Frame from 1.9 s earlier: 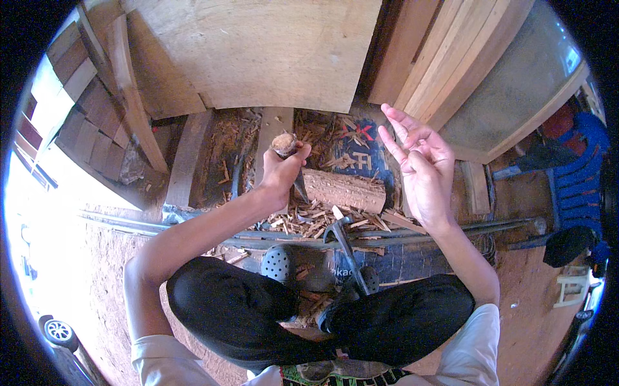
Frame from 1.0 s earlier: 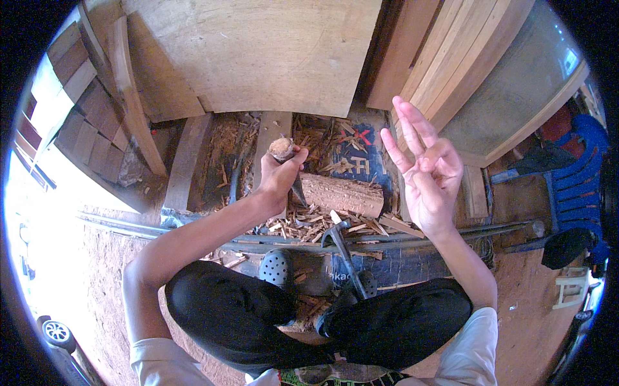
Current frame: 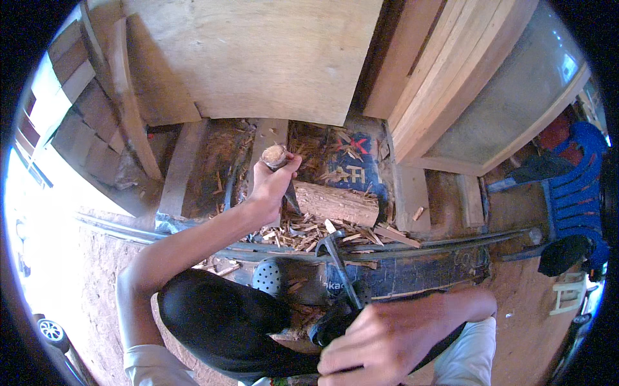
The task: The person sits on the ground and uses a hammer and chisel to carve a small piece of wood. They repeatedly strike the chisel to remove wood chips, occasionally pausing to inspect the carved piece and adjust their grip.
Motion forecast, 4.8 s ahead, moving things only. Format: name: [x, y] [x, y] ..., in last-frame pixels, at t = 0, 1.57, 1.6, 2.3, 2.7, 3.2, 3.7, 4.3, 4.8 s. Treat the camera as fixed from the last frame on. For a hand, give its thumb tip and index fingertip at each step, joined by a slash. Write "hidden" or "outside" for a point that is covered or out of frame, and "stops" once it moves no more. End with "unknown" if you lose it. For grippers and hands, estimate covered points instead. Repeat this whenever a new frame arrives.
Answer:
wooden-handled chisel: [283, 180] [283, 177] [283, 175] [281, 172] [289, 171] [295, 172] [304, 171] [315, 174] [314, 173]
left hand: [300, 160]/[295, 161] [297, 154]/[290, 156] [297, 153]/[290, 156] [294, 151]/[287, 151] [300, 150]/[298, 155] [311, 166]/[303, 172] [322, 166]/[313, 170] [330, 173]/[321, 172] [324, 177]/[319, 178]
right hand: outside/[344, 377] outside outside outside [319, 376]/[303, 363] [347, 280]/[357, 276] [338, 284]/[352, 283] [342, 282]/[355, 280] [346, 279]/[356, 278]

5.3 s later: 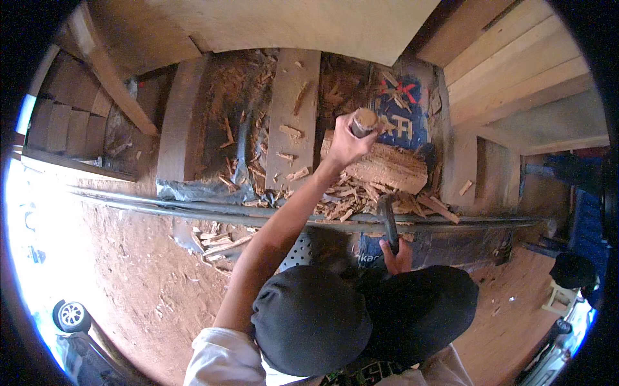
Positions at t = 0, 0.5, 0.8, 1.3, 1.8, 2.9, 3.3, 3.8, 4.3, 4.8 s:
wooden-handled chisel: [361, 127] [357, 140] [377, 149] [380, 152] [378, 142] [369, 136] [369, 134] [370, 133] [369, 130] [367, 125]
claw hammer with blue handle: [392, 234] [415, 223] [494, 202] [449, 191] [446, 191] [446, 175] [484, 149] [512, 146] [523, 141] [485, 144]
left hand: [378, 132]/[366, 122] [376, 140]/[370, 143] [390, 154]/[382, 151] [391, 161]/[384, 147] [387, 152]/[383, 138] [382, 142]/[378, 142] [381, 141]/[377, 140] [381, 143]/[378, 140] [382, 140]/[380, 136] [380, 137]/[378, 132]
right hand: [383, 242]/[389, 241] [407, 228]/[413, 234] [481, 210]/[476, 210] [438, 193]/[441, 204] [435, 185]/[442, 195] [431, 167]/[443, 180] [461, 151]/[464, 174] [480, 137]/[478, 164] [508, 114]/[508, 145] [466, 140]/[473, 161]

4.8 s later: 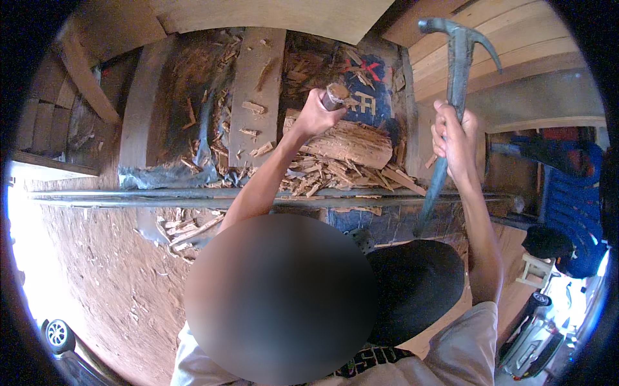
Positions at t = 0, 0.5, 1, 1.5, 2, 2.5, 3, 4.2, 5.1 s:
wooden-handled chisel: [332, 98] [330, 93] [329, 107] [287, 96] [296, 100] [297, 100] [299, 100] [311, 111] [325, 113]
claw hammer with blue handle: [453, 111] [444, 107] [399, 151] [373, 176] [369, 178] [367, 178] [363, 179] [451, 118] [452, 127]
left hand: [345, 110]/[343, 105] [341, 103]/[335, 104] [339, 116]/[337, 111] [311, 98]/[293, 87] [318, 99]/[303, 97] [319, 99]/[293, 90] [317, 97]/[301, 91] [328, 114]/[321, 114] [341, 125]/[332, 115]
right hand: [433, 108]/[441, 129] [422, 98]/[433, 117] [384, 155]/[394, 164] [366, 185]/[374, 192] [359, 185]/[368, 192] [357, 185]/[365, 192] [354, 186]/[363, 196] [426, 116]/[430, 139] [435, 128]/[439, 143]

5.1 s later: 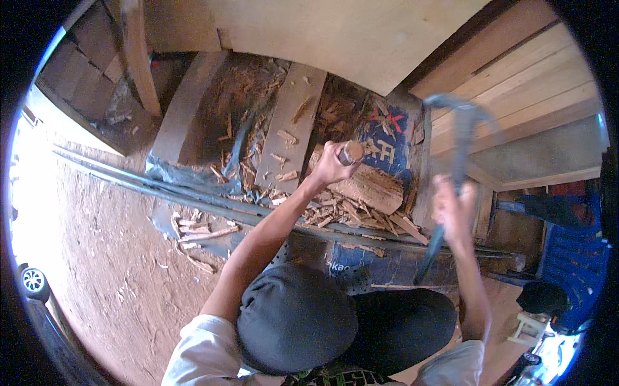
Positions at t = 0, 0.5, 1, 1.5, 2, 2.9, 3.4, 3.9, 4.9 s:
claw hammer with blue handle: [456, 179] [438, 183] [417, 189] [422, 176] [488, 176] [447, 176] [410, 190] [474, 171] [484, 164]
right hand: [440, 178]/[443, 192] [427, 188]/[430, 195] [406, 191]/[413, 198] [418, 181]/[422, 184] [472, 157]/[468, 165] [433, 184]/[442, 189] [406, 190]/[413, 198] [456, 157]/[457, 159] [467, 162]/[470, 179]

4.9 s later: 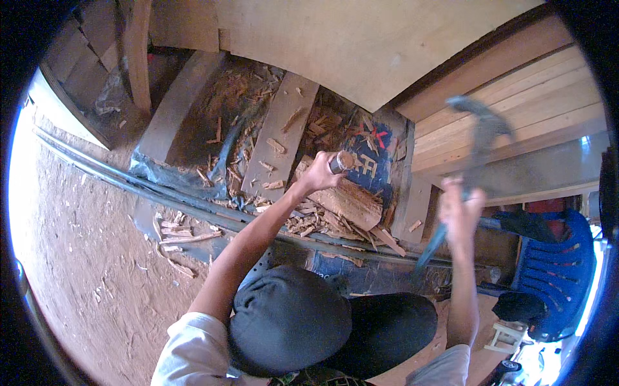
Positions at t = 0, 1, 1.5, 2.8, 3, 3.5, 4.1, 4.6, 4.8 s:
wooden-handled chisel: [339, 163] [343, 163] [343, 165] [346, 156] [345, 159] [331, 159] [334, 176] [307, 154] [297, 161]
claw hammer with blue handle: [464, 183] [427, 189] [466, 199] [395, 238] [367, 236] [364, 237] [358, 232] [345, 219] [345, 217]
left hand: [344, 173]/[345, 166] [348, 173]/[347, 165] [347, 174]/[347, 163] [355, 169]/[351, 162] [360, 168]/[350, 161] [356, 151]/[350, 153] [348, 180]/[340, 173] [333, 144]/[321, 151] [314, 140]/[300, 151]
right hand: [449, 181]/[450, 196] [413, 187]/[417, 192] [459, 183]/[456, 190] [384, 240]/[388, 248] [361, 238]/[367, 243] [356, 240]/[364, 237] [349, 233]/[356, 236] [336, 221]/[345, 226] [335, 220]/[345, 227]

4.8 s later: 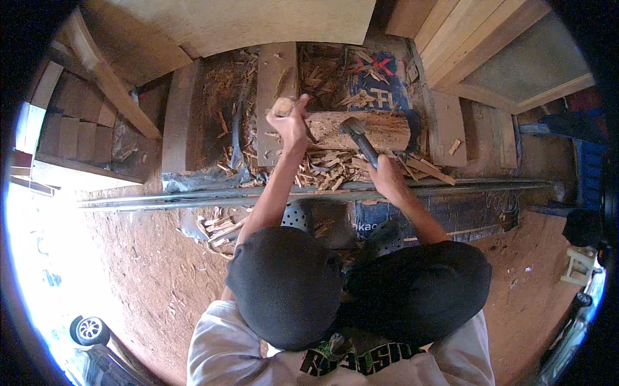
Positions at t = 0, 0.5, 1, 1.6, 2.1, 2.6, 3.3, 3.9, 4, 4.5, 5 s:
wooden-handled chisel: [294, 119] [280, 126] [307, 178] [269, 125] [284, 118] [283, 107] [287, 104] [327, 120] [317, 117] [150, 103] [143, 160]
claw hammer with blue handle: [374, 158] [374, 155] [375, 154] [377, 154] [377, 156] [378, 157] [378, 158] [384, 156] [383, 157] [375, 164] [374, 186]
left hand: [302, 93]/[293, 108] [269, 102]/[266, 116] [323, 174]/[319, 171] [292, 112]/[284, 121] [304, 111]/[295, 118] [303, 99]/[296, 110] [304, 95]/[297, 104] [340, 124]/[330, 126] [332, 118]/[323, 121] [89, 101]/[118, 44] [73, 129]/[125, 22]
right hand: [365, 164]/[379, 168] [365, 162]/[376, 163] [368, 162]/[379, 164] [368, 162]/[380, 165] [370, 164]/[382, 169] [372, 165]/[383, 170] [370, 166]/[382, 170] [374, 163]/[384, 160] [375, 162]/[388, 161] [371, 172]/[382, 173] [369, 184]/[379, 174]

